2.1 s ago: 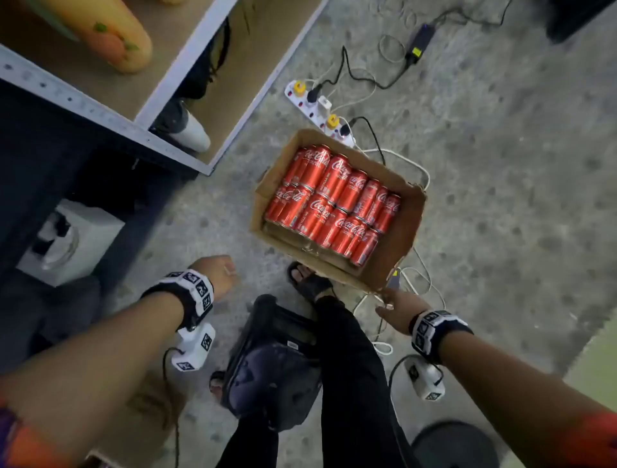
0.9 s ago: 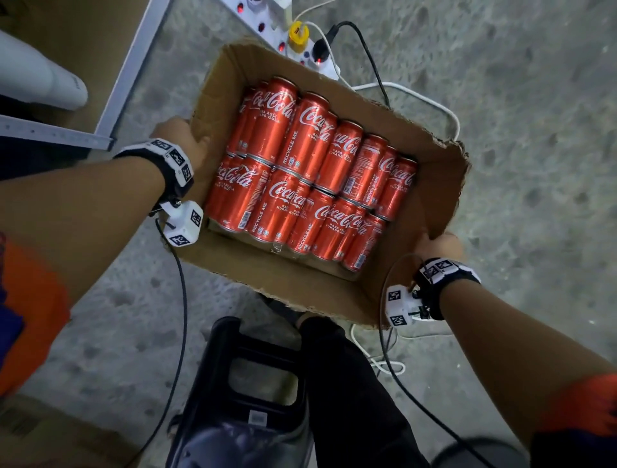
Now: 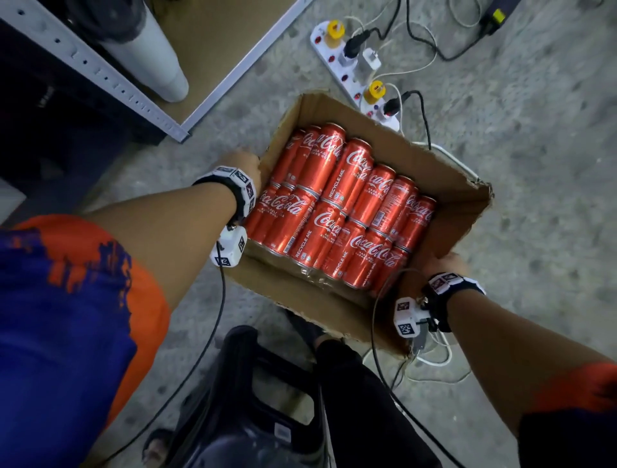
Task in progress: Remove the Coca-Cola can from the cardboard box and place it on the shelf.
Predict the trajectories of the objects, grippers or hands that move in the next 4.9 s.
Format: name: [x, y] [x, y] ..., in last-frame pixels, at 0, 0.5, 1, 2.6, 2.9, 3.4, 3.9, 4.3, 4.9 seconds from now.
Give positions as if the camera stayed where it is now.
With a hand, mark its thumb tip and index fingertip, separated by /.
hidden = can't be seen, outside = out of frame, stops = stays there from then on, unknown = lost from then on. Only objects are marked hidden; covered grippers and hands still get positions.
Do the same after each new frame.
cardboard box of Coca-Cola cans: [349, 220] [304, 217] [224, 235] [41, 381] [45, 376] [6, 394] stops
red Coca-Cola can: [289, 222] [289, 222] [289, 222] [289, 222] [289, 222] [289, 222] [149, 347] [157, 343] [153, 395]
red Coca-Cola can: [318, 235] [318, 235] [318, 235] [318, 235] [318, 235] [318, 235] [195, 306] [203, 301] [233, 295]
left hand: [255, 174]/[248, 177] [193, 201]/[185, 203] [112, 258]/[113, 264] outside outside [4, 461]/outside [53, 400]/[34, 400] [67, 401]/[42, 391] outside/[3, 463]
right hand: [428, 257]/[427, 265] [396, 221]/[399, 225] [322, 202]/[335, 207] [106, 286]/[121, 291] [111, 286]/[131, 281] [69, 389]/[82, 335] [60, 405]/[84, 351] [75, 402]/[92, 354] [63, 430]/[67, 393]

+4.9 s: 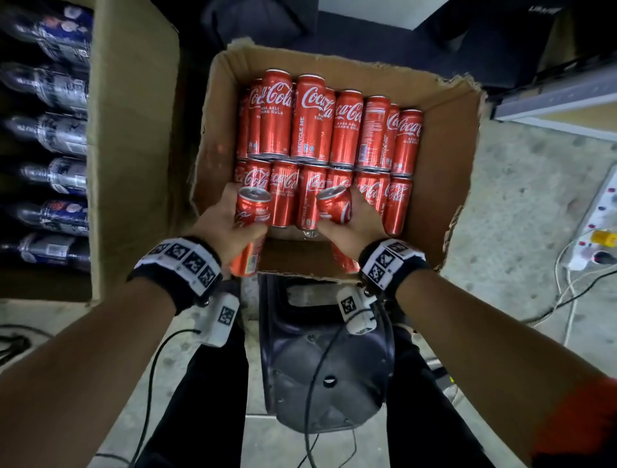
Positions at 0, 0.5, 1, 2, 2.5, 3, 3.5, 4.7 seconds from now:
red Coca-Cola can: [251, 232] [270, 302] hidden hidden hidden hidden hidden hidden
red Coca-Cola can: [339, 227] [420, 301] hidden hidden hidden hidden hidden hidden
left hand: [268, 226]/[252, 192] [321, 290]/[298, 240] unknown
right hand: [316, 222]/[331, 199] [382, 301]/[395, 262] unknown

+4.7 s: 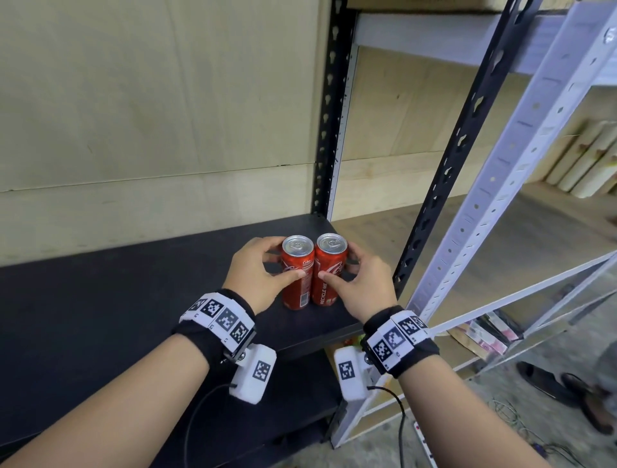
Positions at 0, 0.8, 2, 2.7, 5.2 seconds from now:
red Coca-Cola can: [297, 272] [288, 199] [289, 187] [257, 211] hidden
red Coca-Cola can: [329, 270] [312, 202] [311, 188] [283, 210] hidden
left hand: [302, 273]/[293, 240] [293, 206]/[283, 188] [283, 177]/[262, 170] [87, 310]/[63, 261] outside
right hand: [319, 275]/[337, 237] [305, 205]/[322, 188] [313, 184]/[323, 173] [221, 281]/[232, 239] outside

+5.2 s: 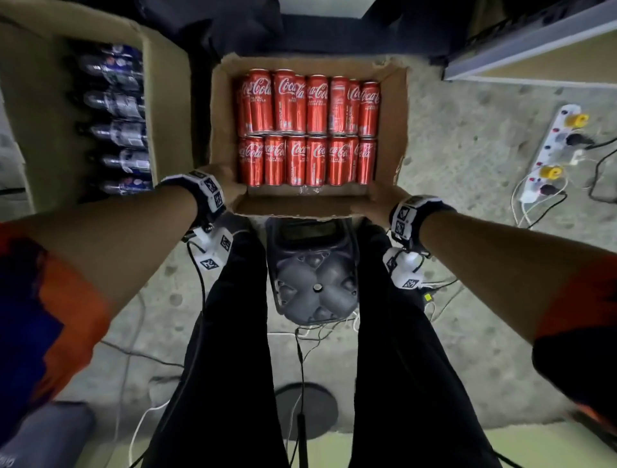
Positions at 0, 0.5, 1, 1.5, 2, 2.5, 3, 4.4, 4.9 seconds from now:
red Coca-Cola can: [260, 101] [260, 101] [260, 97] [263, 110] [278, 176] [291, 219] [337, 313] hidden hidden
red Coca-Cola can: [284, 101] [284, 101] [282, 97] [289, 107] [336, 166] [373, 209] outside hidden hidden
left hand: [243, 189]/[237, 195] [256, 129]/[244, 116] [276, 93]/[252, 86] [277, 111]/[247, 99] [291, 184]/[275, 163] [306, 221]/[293, 193] [370, 232]/[351, 171] unknown
right hand: [348, 204]/[334, 189] [310, 145]/[322, 124] [274, 99]/[296, 82] [278, 110]/[292, 102] [323, 175]/[336, 157] [349, 208]/[359, 186] [429, 222]/[453, 134] unknown

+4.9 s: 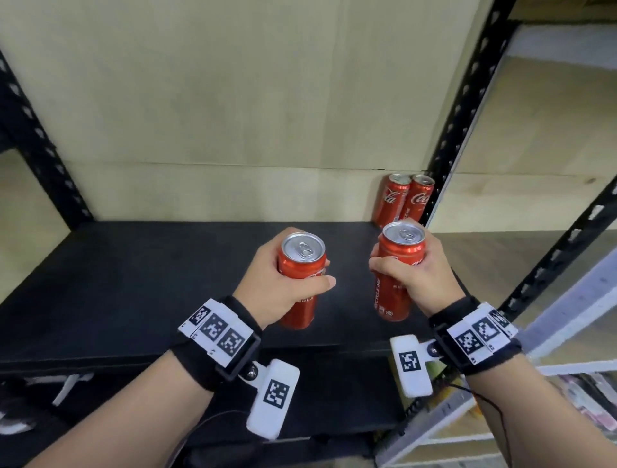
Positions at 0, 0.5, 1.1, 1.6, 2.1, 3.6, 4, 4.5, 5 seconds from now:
red Coca-Cola can: [301, 280] [355, 280] [357, 285] [357, 287] [365, 277] [353, 206] [352, 203] stops
red Coca-Cola can: [397, 271] [401, 279] [405, 285] [405, 287] [396, 284] [371, 208] [369, 206] [372, 204] [373, 202]
left hand: [332, 281]/[317, 253] [381, 278]/[371, 257] [382, 293]/[372, 254] [360, 290]/[381, 245] [371, 283]/[381, 246] [352, 206]/[359, 182] [348, 196]/[361, 169] [352, 202]/[362, 171] [338, 205]/[319, 176]
right hand: [372, 262]/[381, 243] [386, 272]/[397, 251] [398, 282]/[407, 250] [421, 286]/[396, 245] [406, 282]/[389, 247] [376, 205]/[377, 179] [374, 199]/[379, 163] [372, 193]/[373, 169] [376, 205]/[383, 179]

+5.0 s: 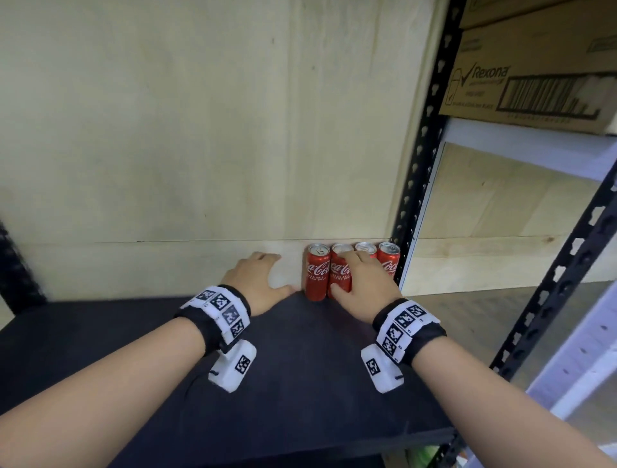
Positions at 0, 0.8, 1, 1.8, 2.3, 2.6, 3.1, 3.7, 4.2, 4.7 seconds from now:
left hand: [295, 286]/[278, 253] outside outside outside outside outside outside outside outside outside
right hand: [334, 284]/[341, 255] outside/[224, 461] outside outside outside outside outside outside outside outside

